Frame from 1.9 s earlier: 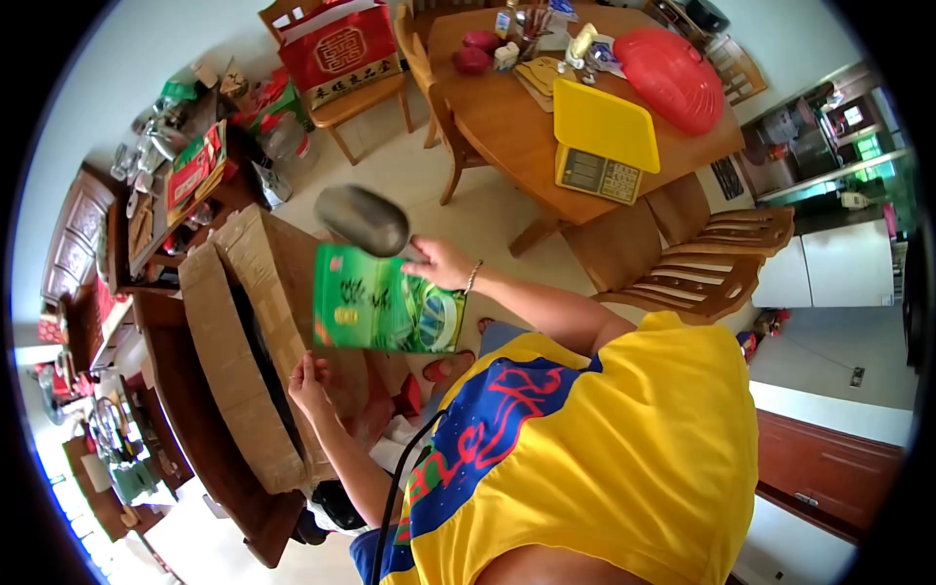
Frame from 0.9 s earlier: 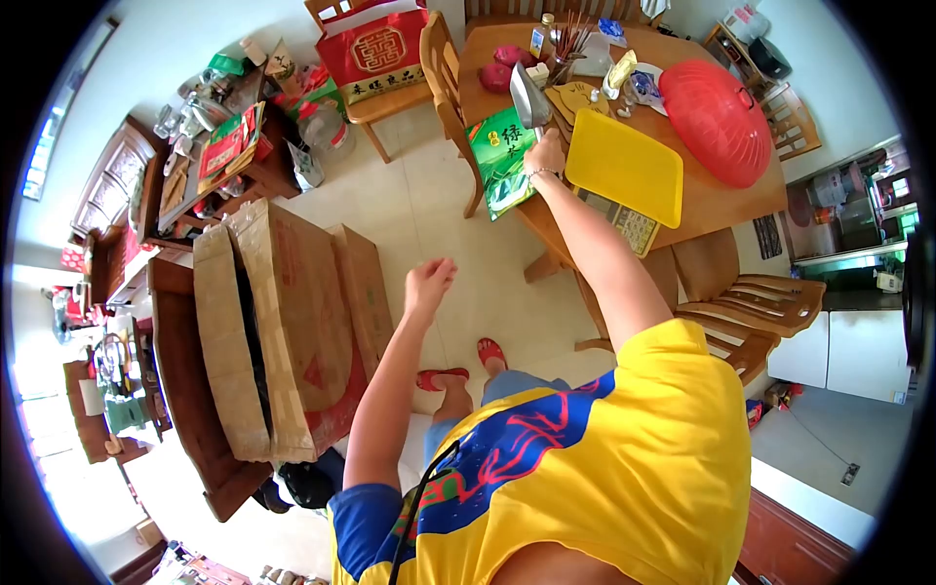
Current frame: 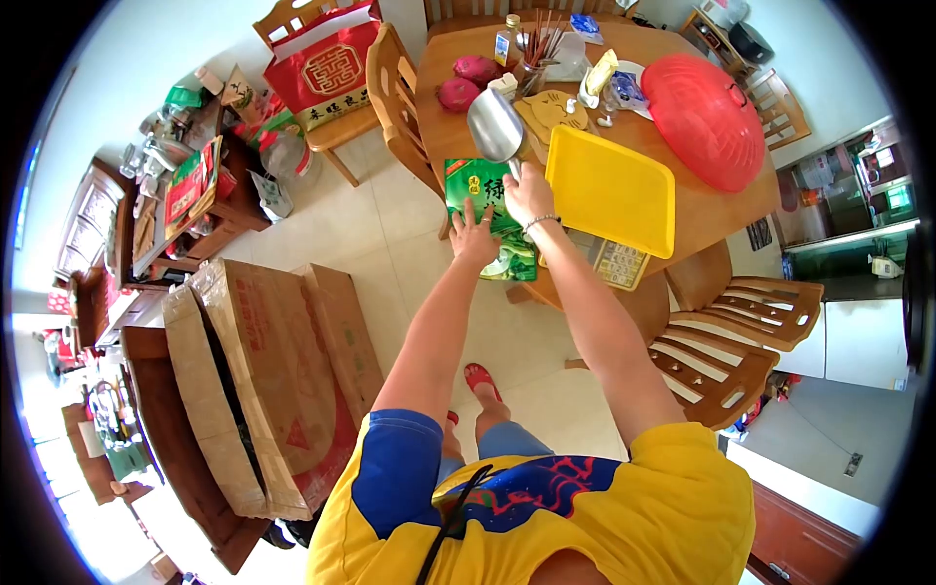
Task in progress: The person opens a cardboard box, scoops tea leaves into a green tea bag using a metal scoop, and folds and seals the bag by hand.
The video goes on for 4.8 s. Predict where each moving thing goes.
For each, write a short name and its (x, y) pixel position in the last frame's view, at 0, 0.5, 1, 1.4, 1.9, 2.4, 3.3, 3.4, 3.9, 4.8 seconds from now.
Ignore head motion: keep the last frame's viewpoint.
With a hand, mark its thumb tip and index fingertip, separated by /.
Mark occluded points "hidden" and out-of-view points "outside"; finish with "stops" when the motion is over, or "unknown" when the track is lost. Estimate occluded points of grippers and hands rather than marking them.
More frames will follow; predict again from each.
metal scoop: (497, 129) (499, 169) (506, 173) stops
large cardboard box: (249, 388) (249, 388) (249, 388) (246, 391) (241, 402) (235, 436) (257, 408) stops
left hand: (497, 244)/(489, 206) (456, 232)/(455, 225) (265, 372)/(273, 367) (266, 468)/(265, 463) (236, 487)/(239, 482) (272, 512)/(265, 505) (319, 479)/(296, 471) (315, 479)/(293, 471) (293, 473)/(273, 464) (274, 472)/(286, 466)
right hand: (507, 178)/(518, 178) (495, 210)/(508, 211) (315, 351)/(314, 345) (257, 465)/(253, 459) (242, 478)/(233, 473) (262, 505)/(250, 505) (327, 463)/(308, 460) (316, 466)/(299, 462) (290, 468)/(268, 468) (292, 459)/(272, 461)

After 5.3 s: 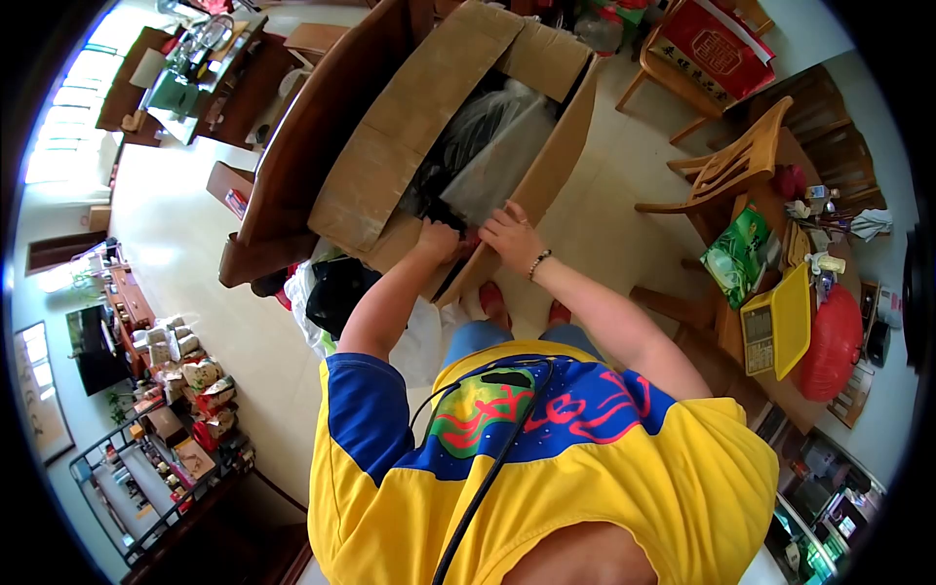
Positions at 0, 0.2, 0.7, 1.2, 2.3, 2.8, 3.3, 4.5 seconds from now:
large cardboard box: (461, 146) (464, 147) (467, 149) (461, 151) (477, 157) (472, 156) (492, 161) (458, 160)
left hand: (466, 244)/(449, 239) (469, 241)/(454, 235) (489, 230)/(473, 223) (414, 204)/(418, 184) (364, 175)/(365, 168) (342, 145)/(328, 168) (356, 158)/(357, 169) (437, 213)/(437, 207)
right hand: (494, 241)/(486, 235) (496, 241)/(488, 240) (522, 250)/(515, 246) (515, 247)/(508, 240) (532, 268)/(531, 254) (569, 279)/(558, 269) (580, 285)/(568, 276) (461, 247)/(466, 240)

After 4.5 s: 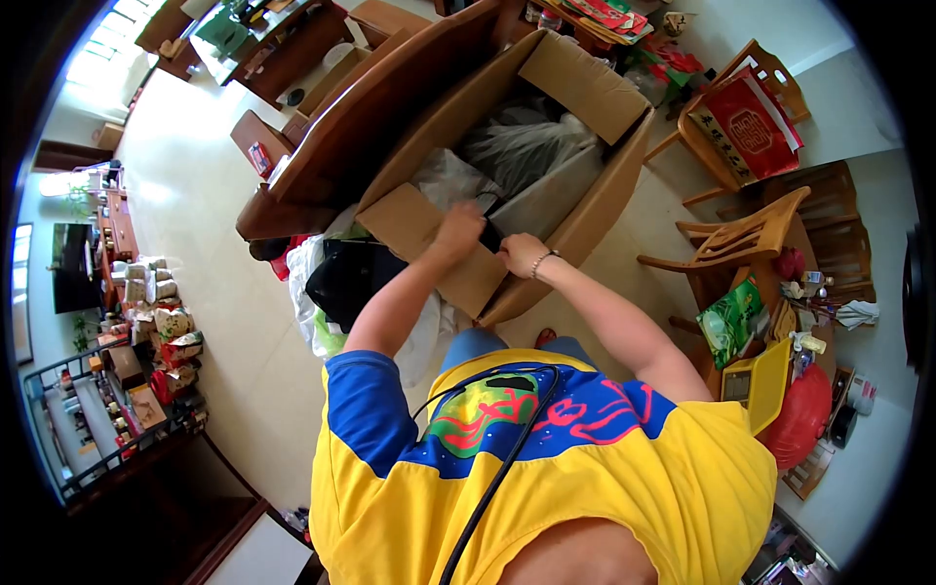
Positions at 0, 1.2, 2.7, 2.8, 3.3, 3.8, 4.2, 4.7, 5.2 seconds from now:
large cardboard box: (509, 175) (475, 211) (501, 186) (500, 185) (491, 188) stops
clear plastic bag of tea leaves: (453, 181) (453, 181) (453, 181) (446, 190) (448, 192) (453, 199) (426, 185) (427, 194) (431, 196)
left hand: (475, 221)/(475, 215) (387, 334)/(385, 324) (427, 269)/(405, 278) (432, 266)/(405, 277) (477, 203)/(448, 191) (426, 187)/(421, 195) (394, 152)/(398, 166) (408, 133)/(396, 145) (422, 192)/(413, 200)
right hand: (494, 259)/(499, 253) (432, 367)/(423, 345) (472, 189)/(482, 164) (471, 189)/(481, 172) (455, 168)/(465, 176) (439, 161)/(450, 170) (451, 191)/(444, 172) (436, 203)/(439, 207) (423, 208)/(434, 206)

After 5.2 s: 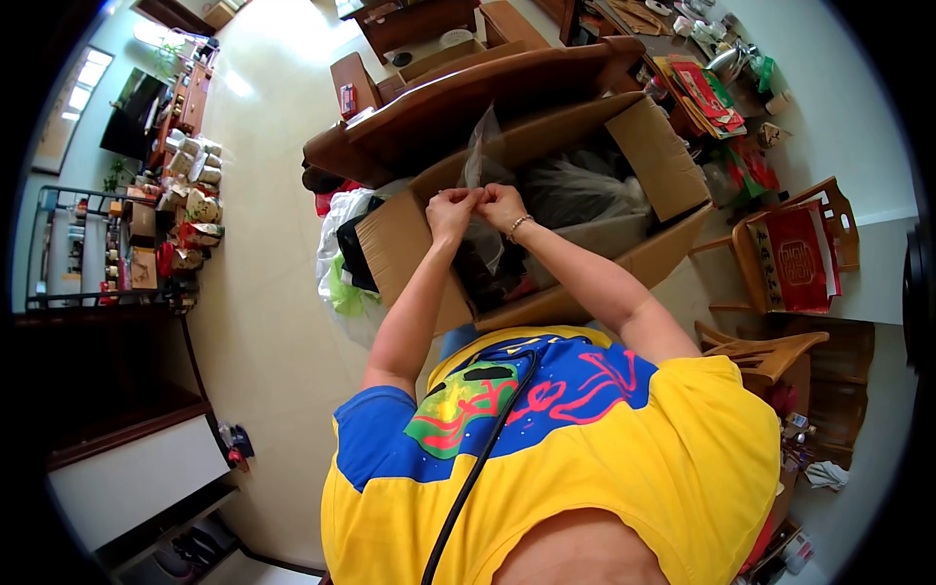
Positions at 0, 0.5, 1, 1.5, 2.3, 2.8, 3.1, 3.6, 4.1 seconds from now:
left hand: (476, 190)/(466, 194) (465, 194)/(468, 198) (465, 199)/(471, 201) (459, 194)/(467, 199) (401, 160)/(398, 165) (439, 158)/(431, 142) (499, 265)/(496, 246) (470, 267)/(464, 263) (461, 152)/(453, 126)
right hand: (471, 204)/(481, 207) (475, 198)/(485, 203) (478, 199)/(479, 201) (487, 191)/(483, 199) (546, 229)/(548, 237) (551, 252)/(560, 249) (525, 220)/(540, 199) (545, 186)/(549, 190) (528, 167)/(534, 166)

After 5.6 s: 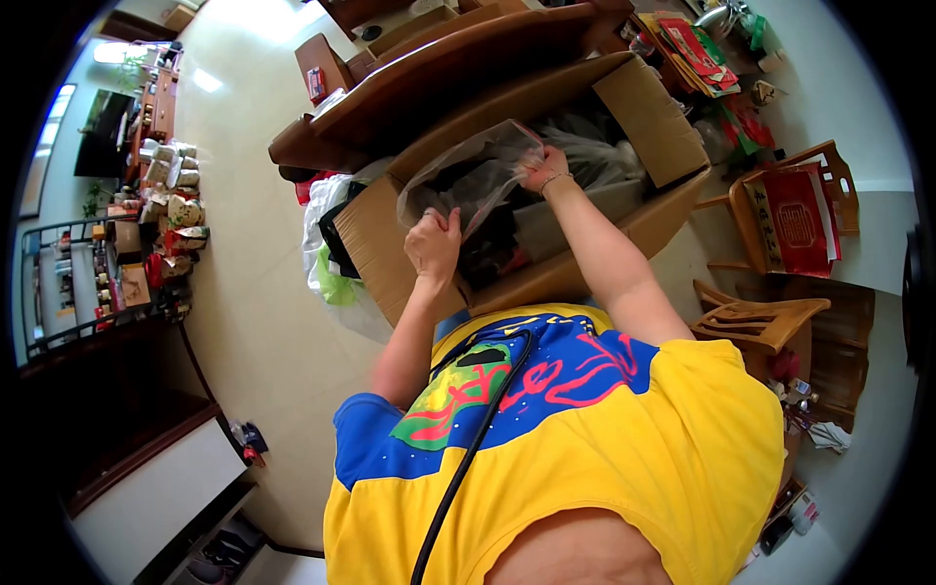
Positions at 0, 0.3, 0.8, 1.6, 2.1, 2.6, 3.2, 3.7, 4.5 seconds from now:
clear plastic bag of tea leaves: (468, 178) (470, 183) (474, 174) (470, 168) (472, 183) (495, 190) (492, 206) (490, 206) (469, 182)
left hand: (456, 212)/(443, 222) (477, 230)/(464, 256) (433, 214)/(445, 205) (440, 195)/(444, 184) (431, 212)/(436, 200) (435, 217)/(440, 229) (448, 222)/(454, 240) (446, 197)/(429, 178) (394, 194)/(394, 182)
right hand: (537, 148)/(539, 150) (535, 146)/(536, 144) (545, 155)/(544, 158) (517, 178)/(510, 184) (537, 166)/(538, 166) (570, 162)/(569, 167) (473, 149)/(477, 154) (452, 153)/(465, 153) (515, 131)/(525, 134)

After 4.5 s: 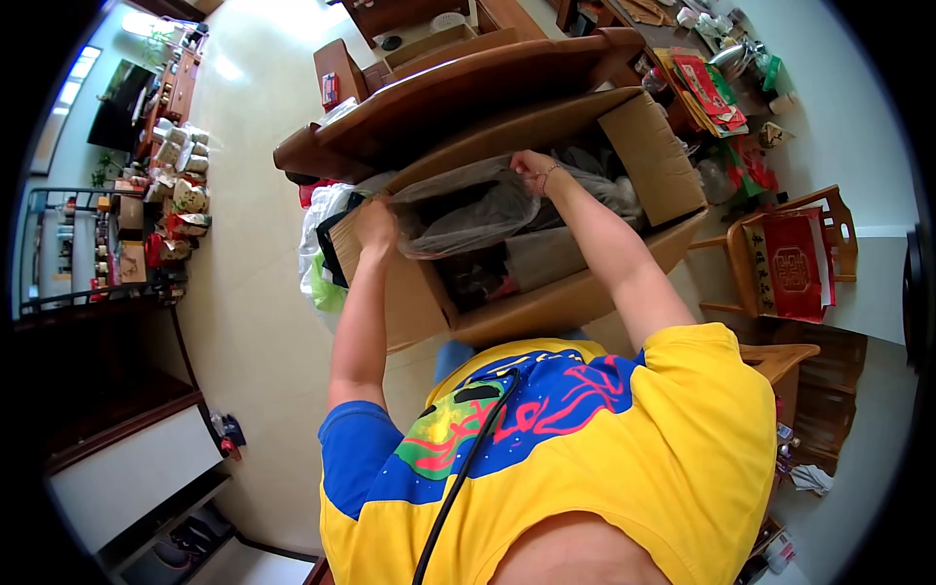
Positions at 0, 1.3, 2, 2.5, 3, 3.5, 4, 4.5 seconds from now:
clear plastic bag of tea leaves: (461, 209) (470, 195) (459, 210) (467, 209) (480, 216) stops
left hand: (388, 212)/(389, 201) (487, 200)/(483, 179) (455, 254)/(463, 255) (447, 246)/(438, 212) (511, 256)/(516, 237) (637, 364)/(644, 356) (685, 448)/(689, 439) (692, 458)/(687, 455)
right hand: (514, 161)/(523, 165) (508, 228)/(503, 222) (508, 239)/(499, 234) (511, 241)/(513, 241) (537, 272)/(541, 265) (671, 419)/(673, 419) (690, 472)/(700, 480) (689, 461)/(686, 462)

